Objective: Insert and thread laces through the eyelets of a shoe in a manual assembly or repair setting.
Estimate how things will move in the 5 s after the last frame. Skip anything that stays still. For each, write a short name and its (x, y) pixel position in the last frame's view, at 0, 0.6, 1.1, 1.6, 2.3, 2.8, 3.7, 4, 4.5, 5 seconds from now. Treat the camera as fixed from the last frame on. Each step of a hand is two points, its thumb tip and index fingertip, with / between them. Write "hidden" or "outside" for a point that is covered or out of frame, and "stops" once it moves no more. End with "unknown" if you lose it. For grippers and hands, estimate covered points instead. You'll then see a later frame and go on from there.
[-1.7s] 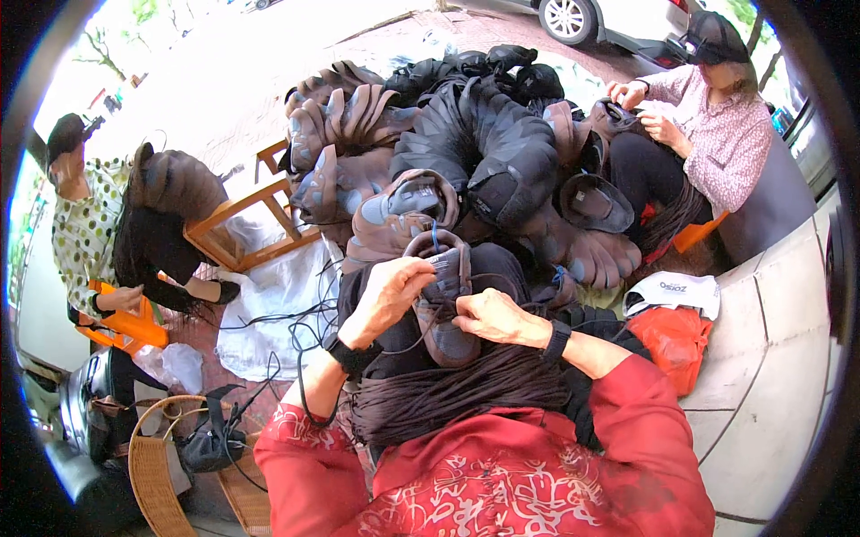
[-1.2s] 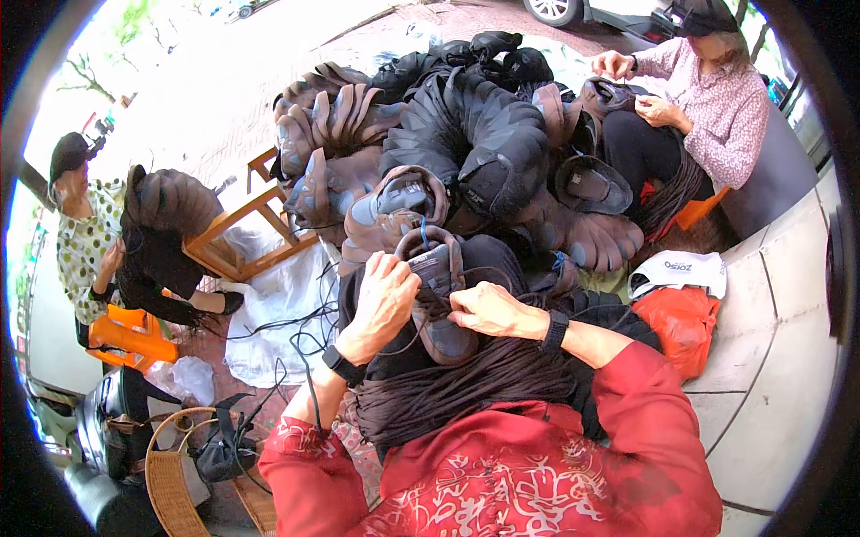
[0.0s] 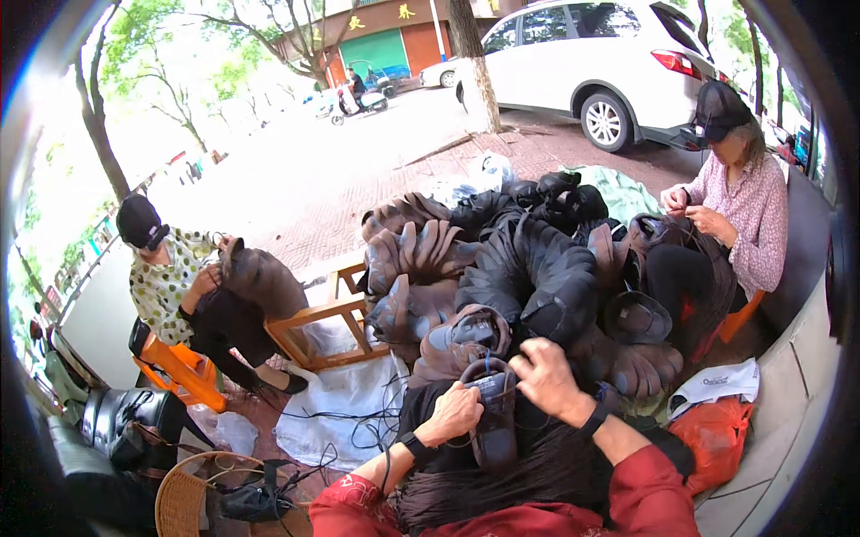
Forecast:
left hand: (478, 405)/(472, 405) (475, 409)/(469, 393) (422, 412)/(416, 415) (429, 410)/(426, 402) (461, 414)/(458, 399) (430, 405)/(421, 396) (460, 433)/(462, 427) (471, 440)/(475, 433) stops
right hand: (525, 380)/(524, 369) (498, 392)/(498, 384) (553, 360)/(554, 354) (514, 412)/(511, 400) (511, 421)/(518, 411) (516, 407)/(517, 399) (505, 410)/(505, 404) (509, 409)/(509, 402) (515, 420)/(522, 407) (506, 403)/(506, 398)

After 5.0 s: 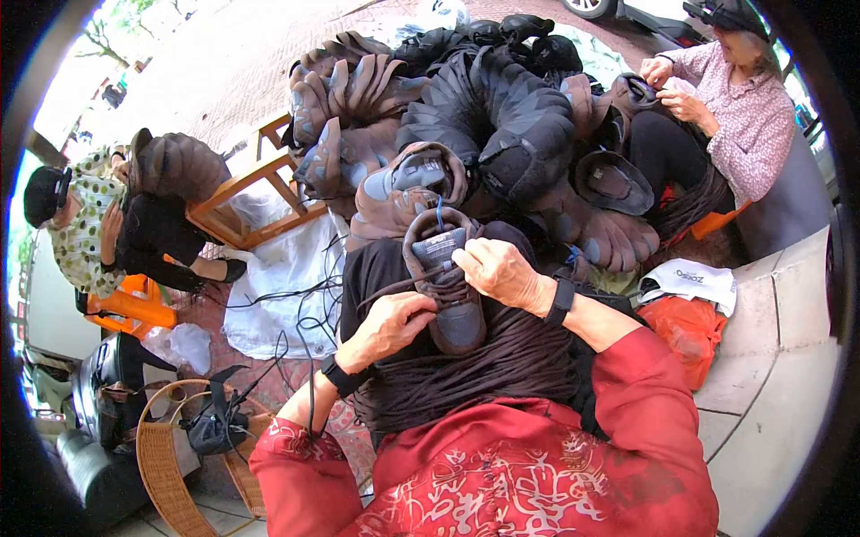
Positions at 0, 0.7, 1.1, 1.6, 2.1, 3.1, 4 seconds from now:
left hand: (431, 316)/(432, 308) (410, 284)/(406, 272) (418, 284)/(413, 276) (427, 283)/(416, 277) (389, 269)/(384, 271) (422, 298)/(434, 284) (421, 290)/(415, 291)
right hand: (465, 269)/(464, 262) (470, 271)/(480, 276) (473, 270)/(478, 265) (470, 267)/(468, 280) (472, 264)/(475, 263) (491, 255)/(487, 244) (474, 282)/(478, 274)

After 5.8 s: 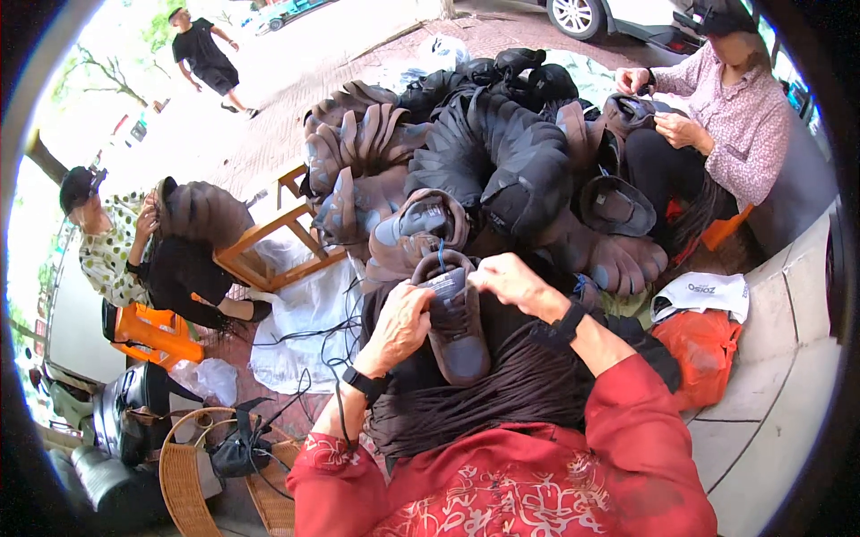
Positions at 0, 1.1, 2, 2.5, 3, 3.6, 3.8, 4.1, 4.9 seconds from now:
brown and blue shoe upper: (451, 318) (452, 318) (448, 317) (444, 316) (451, 311) (463, 322) (463, 323) (470, 324) (457, 320)
dark brown shoelace: (450, 315) (454, 316) (448, 308) (438, 313) (449, 304) (482, 286) (483, 285) (496, 294) (452, 323)
left hand: (422, 316)/(431, 298) (443, 315)/(437, 297) (306, 368)/(305, 364) (316, 285)/(315, 278) (399, 270)/(400, 272) (476, 274)/(471, 276) (476, 277)/(472, 281) (479, 279)/(480, 283) (425, 310)/(426, 310)
right hand: (473, 277)/(483, 289) (477, 298)/(484, 298) (616, 276)/(619, 276) (502, 267)/(497, 259) (482, 290)/(482, 283) (491, 279)/(495, 279) (495, 278)/(496, 280) (498, 282)/(502, 285) (448, 309)/(438, 292)

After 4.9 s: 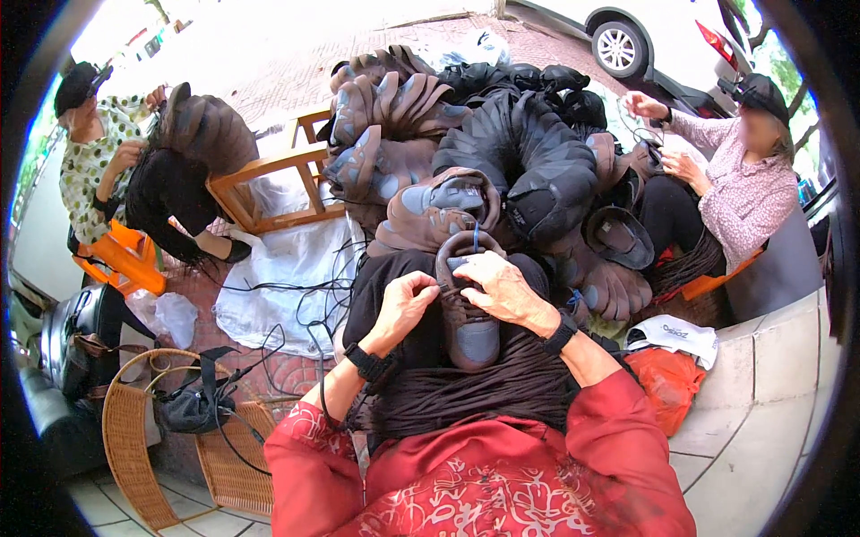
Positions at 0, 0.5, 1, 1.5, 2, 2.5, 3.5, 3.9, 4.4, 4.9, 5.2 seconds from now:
dark brown shoelace: (465, 307) (458, 299) (469, 302) (478, 294) (483, 287) (500, 269) (462, 268) (480, 298) (472, 288) stops
left hand: (438, 289)/(437, 289) (441, 286)/(437, 282) (447, 282)/(439, 279) (446, 292)/(441, 287) (465, 277)/(466, 273) (499, 271)/(498, 267) (375, 253)/(374, 249) (359, 278)/(361, 269) (405, 292)/(404, 287) (420, 334)/(422, 327) (417, 326)/(420, 325)
right hand: (467, 293)/(460, 273) (467, 299)/(457, 278) (457, 274)/(453, 264) (602, 199)/(608, 203) (503, 271)/(499, 250) (510, 276)/(507, 252) (508, 269)/(515, 254) (518, 272)/(523, 263) (525, 281)/(522, 272) (515, 319)/(518, 313) (512, 317)/(514, 310)

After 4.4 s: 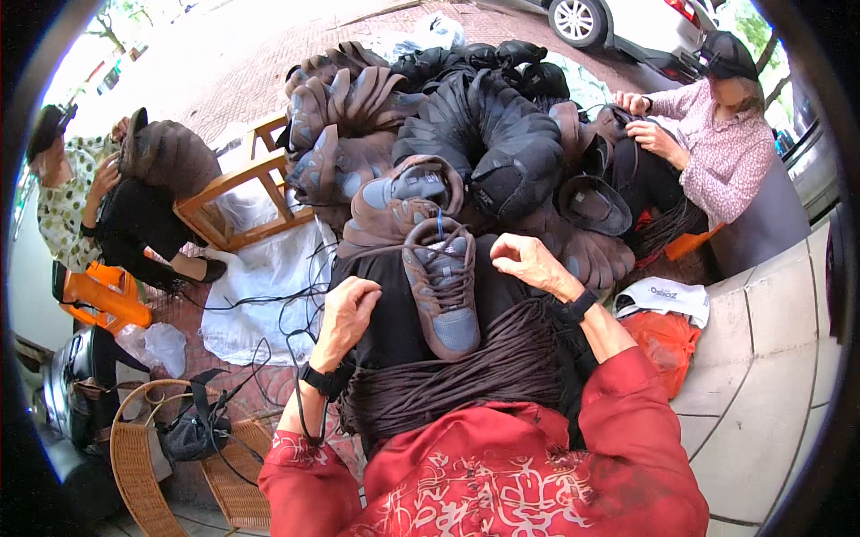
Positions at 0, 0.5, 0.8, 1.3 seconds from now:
left hand: (376, 294)/(373, 290) (397, 335)/(399, 327) (393, 326)/(396, 325) (392, 324)/(395, 325)
right hand: (497, 264)/(493, 255) (492, 305)/(494, 298) (488, 303)/(491, 295) (486, 302)/(489, 295)

